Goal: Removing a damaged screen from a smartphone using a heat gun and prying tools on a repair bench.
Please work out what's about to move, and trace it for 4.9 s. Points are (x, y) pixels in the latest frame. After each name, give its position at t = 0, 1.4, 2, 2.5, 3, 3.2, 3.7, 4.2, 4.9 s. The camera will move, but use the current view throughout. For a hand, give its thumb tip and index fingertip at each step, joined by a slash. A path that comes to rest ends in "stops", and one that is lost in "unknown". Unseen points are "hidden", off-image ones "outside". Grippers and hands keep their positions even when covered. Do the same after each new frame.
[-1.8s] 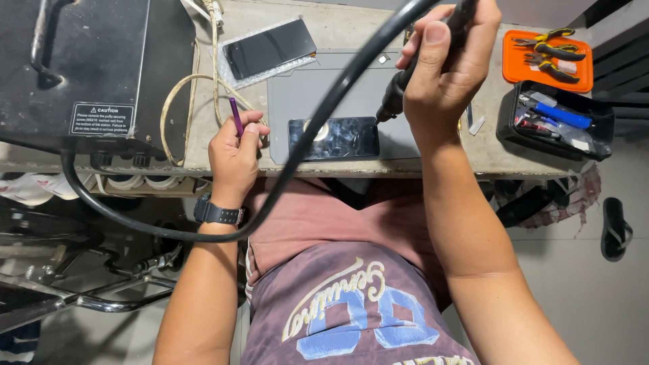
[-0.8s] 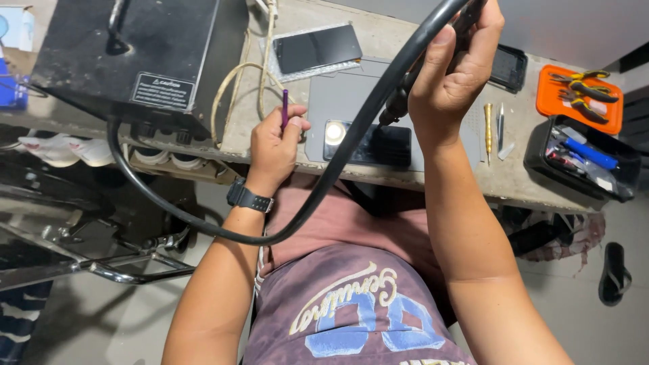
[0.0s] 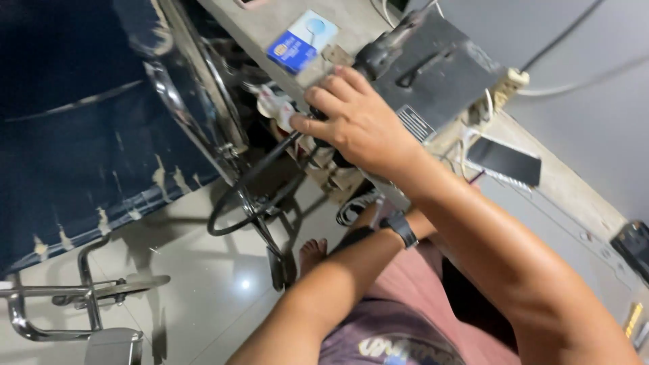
black heat gun handpiece with hose: (343, 83) (328, 66) (328, 66) hidden hidden hidden hidden hidden hidden
purple-handled prying knife: (475, 179) hidden (514, 237) (618, 303) (618, 321) (611, 322) (599, 304) (644, 327) outside
black smartphone with damaged screen: (510, 265) (510, 265) (510, 265) (510, 265) (524, 270) (521, 269) (530, 272) (552, 267) (550, 260)
left hand: (438, 170)/(444, 161) (461, 198)/(470, 202) (513, 236)/(516, 236) (533, 285)/(538, 274) (496, 280)/(532, 254) (492, 281)/(528, 251) (523, 273)/(532, 261) (545, 263)/(552, 257) (539, 269)/(558, 248)
right hand: (324, 113)/(292, 119) (452, 184)/(443, 168) (507, 264)/(509, 259) (642, 311)/(624, 301) outside/(626, 319) (637, 321)/(610, 308) (599, 312)/(622, 292) (622, 314)/(616, 300) (629, 296)/(628, 294)

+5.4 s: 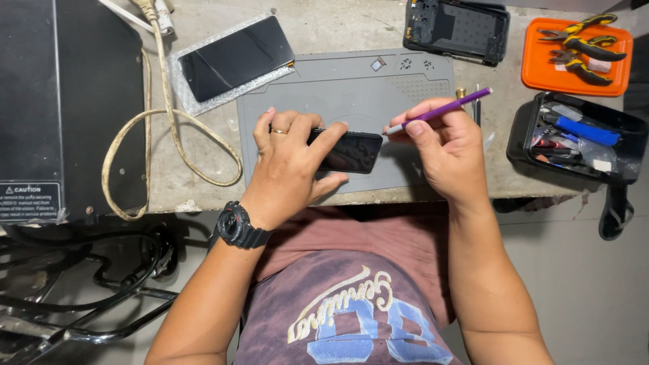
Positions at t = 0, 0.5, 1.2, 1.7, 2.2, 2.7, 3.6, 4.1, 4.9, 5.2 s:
purple-handled prying knife: (439, 111) (432, 111) (438, 137) (435, 139) (429, 137) (426, 139) (424, 138) (463, 120) (441, 119) (433, 116)
black smartphone with damaged screen: (334, 150) (331, 148) (331, 149) (333, 147) (335, 151) (336, 152) (343, 147) (353, 140) (343, 138) (337, 141)
left hand: (345, 176)/(342, 126) (343, 173)/(345, 123) (342, 178)/(343, 117) (351, 175)/(338, 119) (355, 179)/(339, 124) (354, 181)/(338, 126) (361, 172)/(346, 121) (380, 167)/(358, 112) (376, 163)/(348, 102) (370, 165)/(340, 104)
right hand: (410, 119)/(410, 114) (403, 121)/(401, 115) (418, 132)/(419, 129) (411, 135)/(418, 131) (404, 133)/(406, 129) (399, 135)/(401, 132) (402, 132)/(405, 132) (431, 117)/(433, 114) (399, 126)/(404, 120) (391, 126)/(392, 119)

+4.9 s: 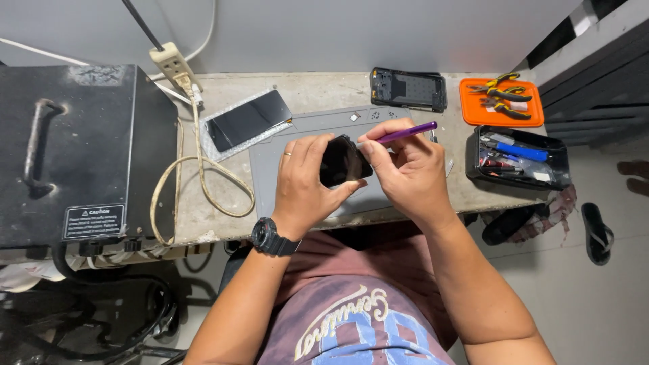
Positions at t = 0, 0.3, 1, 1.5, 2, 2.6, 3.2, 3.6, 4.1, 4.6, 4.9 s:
purple-handled prying knife: (399, 135) (392, 133) (383, 140) (387, 135) (377, 143) (374, 148) (371, 148) (361, 174) (377, 154) (360, 177) (366, 169)
black smartphone with damaged screen: (335, 162) (330, 165) (330, 164) (324, 167) (322, 173) (326, 176) stops
left hand: (362, 180)/(336, 134) (357, 182)/(330, 136) (357, 177)/(323, 142) (333, 167)/(319, 145) (329, 163)/(315, 150) (324, 161)/(315, 152) (315, 159)/(310, 152) (317, 161)/(311, 156) (325, 163)/(316, 158) (323, 164)/(315, 160) (320, 165)/(313, 162)
right hand: (372, 142)/(374, 138) (366, 143)/(366, 138) (359, 144)/(360, 140) (355, 145)/(358, 141) (347, 153)/(349, 148) (345, 158)/(349, 155) (343, 158)/(346, 154) (338, 165)/(338, 163) (348, 161)/(349, 156) (342, 166)/(338, 170) (341, 165)/(337, 166)

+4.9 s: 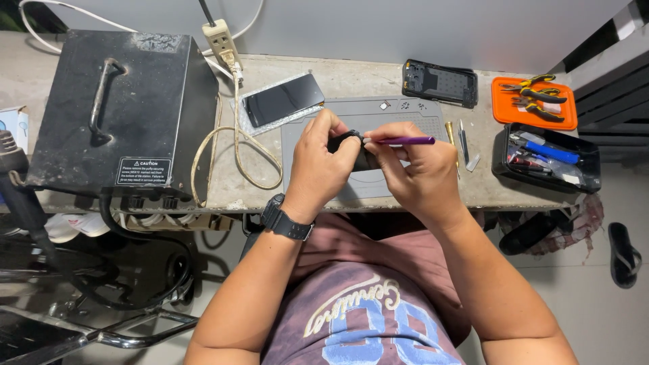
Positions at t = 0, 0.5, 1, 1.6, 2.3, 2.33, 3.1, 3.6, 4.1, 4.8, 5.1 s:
purple-handled prying knife: (400, 141) (388, 158) (387, 172) (384, 203) (398, 143) (396, 142) (308, 117) stops
black smartphone with damaged screen: (353, 154) (351, 159) (351, 160) (332, 160) (336, 138) (337, 137) (358, 120) (357, 121) (350, 123) stops
left hand: (351, 140)/(345, 138) (348, 137)/(346, 138) (347, 142)/(346, 128) (339, 160)/(342, 152) (353, 174)/(309, 139) (354, 173)/(309, 137) (371, 169)/(332, 116) (365, 173)/(335, 114) (356, 174)/(330, 117) (356, 171)/(326, 115) (353, 168)/(324, 117)
right hand: (374, 138)/(371, 137) (371, 145)/(366, 146) (373, 151)/(369, 147) (362, 170)/(358, 166) (391, 160)/(392, 155) (389, 160)/(391, 155) (381, 167)/(375, 154) (376, 171)/(373, 157) (367, 170)/(364, 161) (361, 167)/(365, 163) (356, 165)/(361, 163)

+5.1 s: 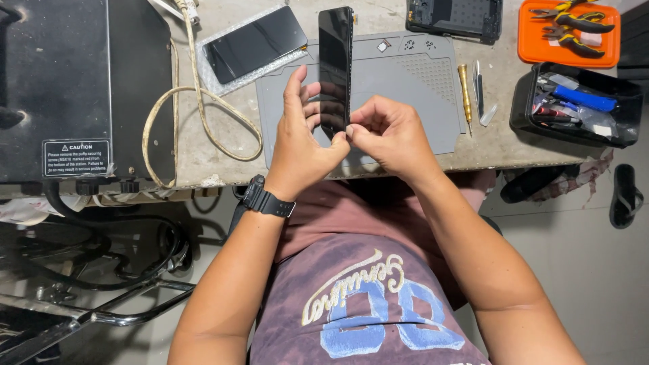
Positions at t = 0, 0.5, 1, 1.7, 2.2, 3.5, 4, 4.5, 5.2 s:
right hand: (348, 129)/(354, 127) (355, 124)/(348, 118) (351, 133)/(346, 120) (350, 131)/(355, 128) (347, 128)/(348, 116) (343, 120)/(356, 58) (345, 121)/(351, 64) (345, 125)/(350, 68) (352, 119)/(346, 72)

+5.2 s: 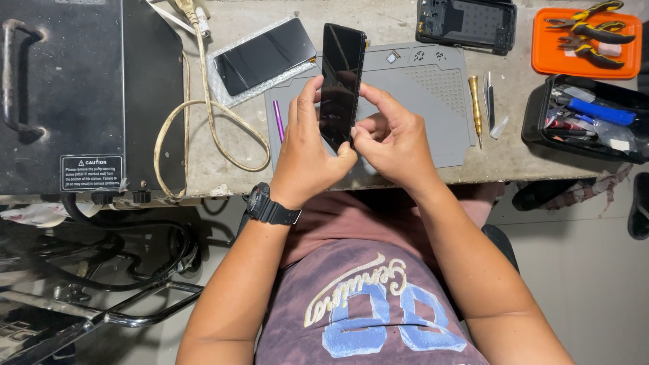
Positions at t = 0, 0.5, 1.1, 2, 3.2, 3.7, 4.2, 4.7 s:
black smartphone with damaged screen: (342, 87) (338, 87) (341, 89) (349, 88) (352, 93) (350, 94) (288, 91) (258, 92)
left hand: (344, 146)/(318, 74) (343, 141)/(315, 61) (342, 145)/(321, 66) (353, 139)/(324, 67) (350, 146)/(330, 69) (347, 150)/(332, 74) (302, 143)/(271, 79) (283, 132)/(237, 88)
right hand: (361, 132)/(355, 86) (357, 133)/(352, 92) (358, 132)/(354, 108) (361, 131)/(353, 106) (365, 116)/(367, 99) (364, 120)/(365, 100) (358, 101)/(354, 82) (311, 140)/(303, 131)

